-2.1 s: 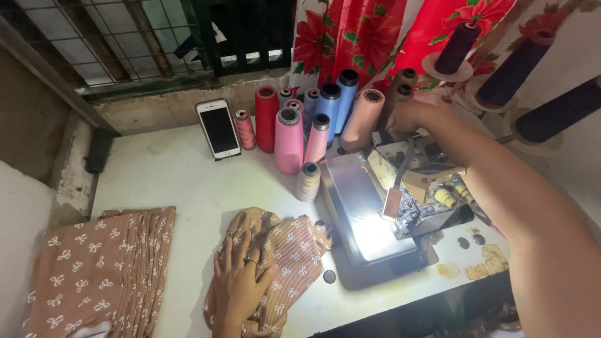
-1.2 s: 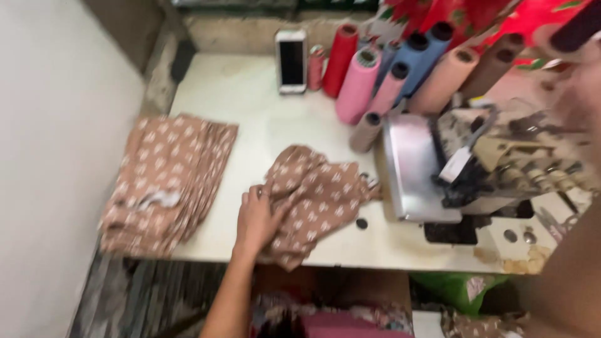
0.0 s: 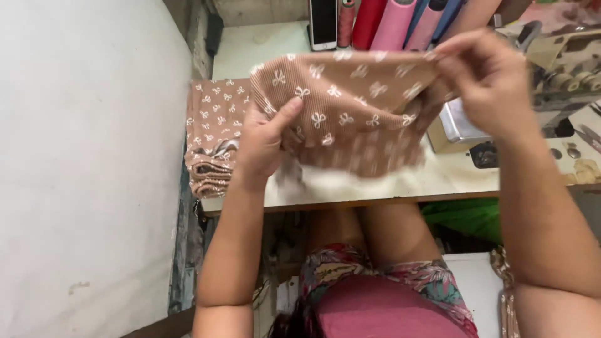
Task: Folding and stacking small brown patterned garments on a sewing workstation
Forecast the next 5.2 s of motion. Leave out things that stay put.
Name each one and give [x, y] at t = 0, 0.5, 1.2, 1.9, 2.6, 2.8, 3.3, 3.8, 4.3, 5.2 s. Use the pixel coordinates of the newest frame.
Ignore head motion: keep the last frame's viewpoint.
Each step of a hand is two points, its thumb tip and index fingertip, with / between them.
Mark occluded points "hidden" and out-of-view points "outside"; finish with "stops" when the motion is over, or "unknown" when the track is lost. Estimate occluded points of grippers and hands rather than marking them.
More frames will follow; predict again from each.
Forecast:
brown bow-print ruffle-sleeve top: [347, 113] [351, 158] [370, 140] [370, 140] [370, 140] [370, 140] [370, 140] [370, 140] [370, 140] [362, 139]
taupe thread cone: [403, 69] [403, 69] [403, 69] [403, 69] [410, 65] [414, 61] [413, 65] [408, 53] [409, 50] [412, 37]
left hand: [298, 104]/[286, 79] [308, 219]/[304, 213] [326, 52]/[304, 39] [322, 43]/[307, 29] [414, 77]/[400, 62] [420, 76]/[403, 63] [423, 79]/[405, 61] [420, 63]/[399, 54] [417, 60]/[401, 48] [322, 101]/[317, 102]
right hand: [439, 58]/[438, 53] [404, 177]/[404, 171] [393, 156]/[390, 137] [392, 159]/[391, 140] [393, 157]/[393, 139] [395, 157]/[394, 139] [396, 154]/[396, 137] [397, 153]/[396, 137] [397, 153]/[397, 136] [399, 119]/[395, 103]

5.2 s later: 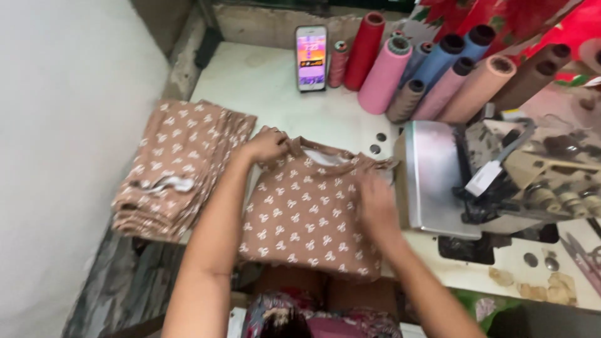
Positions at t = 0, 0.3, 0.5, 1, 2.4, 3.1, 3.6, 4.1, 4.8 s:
brown bow-print ruffle-sleeve top: [310, 211] [300, 222] [263, 257] outside [296, 219] [292, 215] [291, 213] [292, 214] [288, 221]
left hand: [288, 151]/[286, 149] [265, 165]/[268, 159] [230, 194]/[229, 179] outside [262, 153]/[253, 138] [254, 176]/[247, 173] [246, 191]/[243, 194] [239, 188]/[232, 183] [289, 203]/[269, 182]
right hand: [361, 194]/[360, 176] [355, 173]/[356, 170] [367, 189]/[367, 186] [430, 295]/[414, 267] [354, 138]/[353, 138] [318, 164]/[320, 151] [333, 199]/[330, 184] [363, 196]/[364, 193] [309, 227]/[326, 196]

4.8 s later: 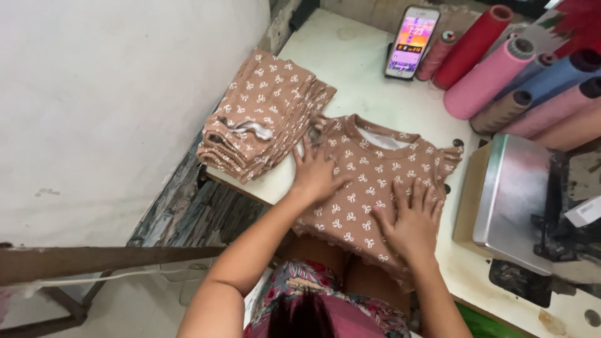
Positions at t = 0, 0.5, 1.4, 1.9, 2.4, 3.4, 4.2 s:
brown bow-print ruffle-sleeve top: [366, 192] [374, 221] stops
folded brown bow-print pants: [258, 103] [248, 97] hidden hidden [385, 219] [394, 179] [394, 165]
left hand: [356, 179]/[339, 154] [294, 73]/[298, 66] [345, 123]/[371, 91] [328, 185]/[330, 146] [329, 193]/[331, 174] [336, 158]/[330, 143] [337, 158]/[329, 141]
right hand: [372, 208]/[394, 183] [396, 223]/[404, 209] [317, 168]/[353, 102] [432, 100]/[464, 55] [460, 149]/[471, 119] [426, 189]/[427, 164] [427, 186]/[433, 168]

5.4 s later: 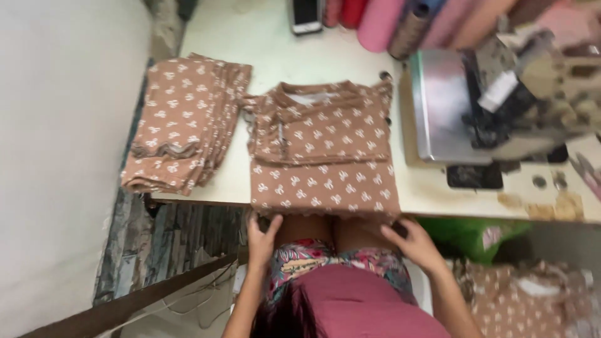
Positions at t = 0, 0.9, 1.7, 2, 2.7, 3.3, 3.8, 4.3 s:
brown bow-print ruffle-sleeve top: [322, 169] [324, 203] [319, 151] [317, 145] stops
brown bow-print ruffle-sleeve top: [526, 305] [526, 305] [526, 305] [526, 305] [526, 305] [526, 305] outside outside
left hand: [275, 216]/[259, 206] [234, 236]/[238, 226] [293, 138]/[261, 124] [322, 144]/[307, 119] [333, 141]/[319, 119] [327, 141]/[314, 118] [327, 142]/[316, 121] [439, 267]/[444, 240]
right hand: [384, 229]/[388, 221] [452, 210]/[434, 189] [351, 126]/[376, 96] [315, 148]/[327, 115] [446, 263]/[459, 265] [486, 274]/[500, 280] [503, 263]/[503, 270] [528, 288]/[527, 288]

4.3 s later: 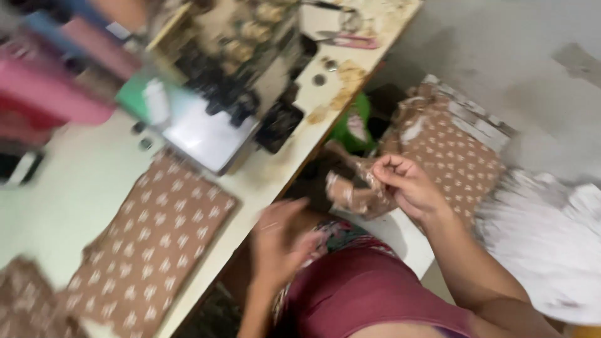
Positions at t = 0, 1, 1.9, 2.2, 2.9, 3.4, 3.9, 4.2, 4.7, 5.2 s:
brown bow-print ruffle-sleeve top: [362, 192] [249, 262] [209, 280] [205, 285] [224, 265] [227, 280] outside [146, 323] [157, 317] outside
pink thread snips: [347, 40] [332, 39] [296, 209] [298, 211] [332, 102] [347, 57] stops
left hand: [311, 234]/[299, 207] [262, 236]/[260, 230] [248, 238]/[229, 242] [254, 239]/[233, 242] [244, 235]/[230, 230] [190, 313]/[185, 304] outside outside outside outside
right hand: [375, 173]/[375, 173] [328, 78]/[330, 57] [277, 232]/[277, 230] [271, 229]/[286, 229] [318, 117]/[325, 117] [261, 162]/[254, 158] [204, 301]/[182, 286] [171, 226]/[169, 227] [152, 226]/[135, 231] [214, 258]/[207, 250]

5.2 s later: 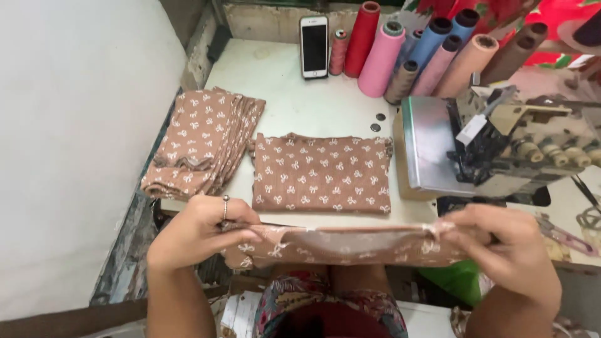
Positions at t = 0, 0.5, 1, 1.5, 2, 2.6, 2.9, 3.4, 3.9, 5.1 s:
brown bow-print ruffle-sleeve top: [338, 249] [322, 188] stops
left hand: [260, 234]/[259, 226] [284, 145]/[281, 148] [282, 140]/[281, 141] [270, 138]/[267, 130] [274, 204]/[261, 208] [251, 202]/[246, 209] [266, 190]/[256, 184] [274, 181]/[271, 189] [260, 186]/[256, 192] [257, 205]/[247, 198]
right hand: [441, 227]/[437, 220] [365, 146]/[367, 143] [368, 133]/[368, 132] [371, 161]/[366, 137] [381, 215]/[392, 201] [382, 217]/[393, 208] [377, 200]/[388, 193] [372, 194]/[378, 190] [384, 190]/[394, 198] [387, 213]/[389, 208]

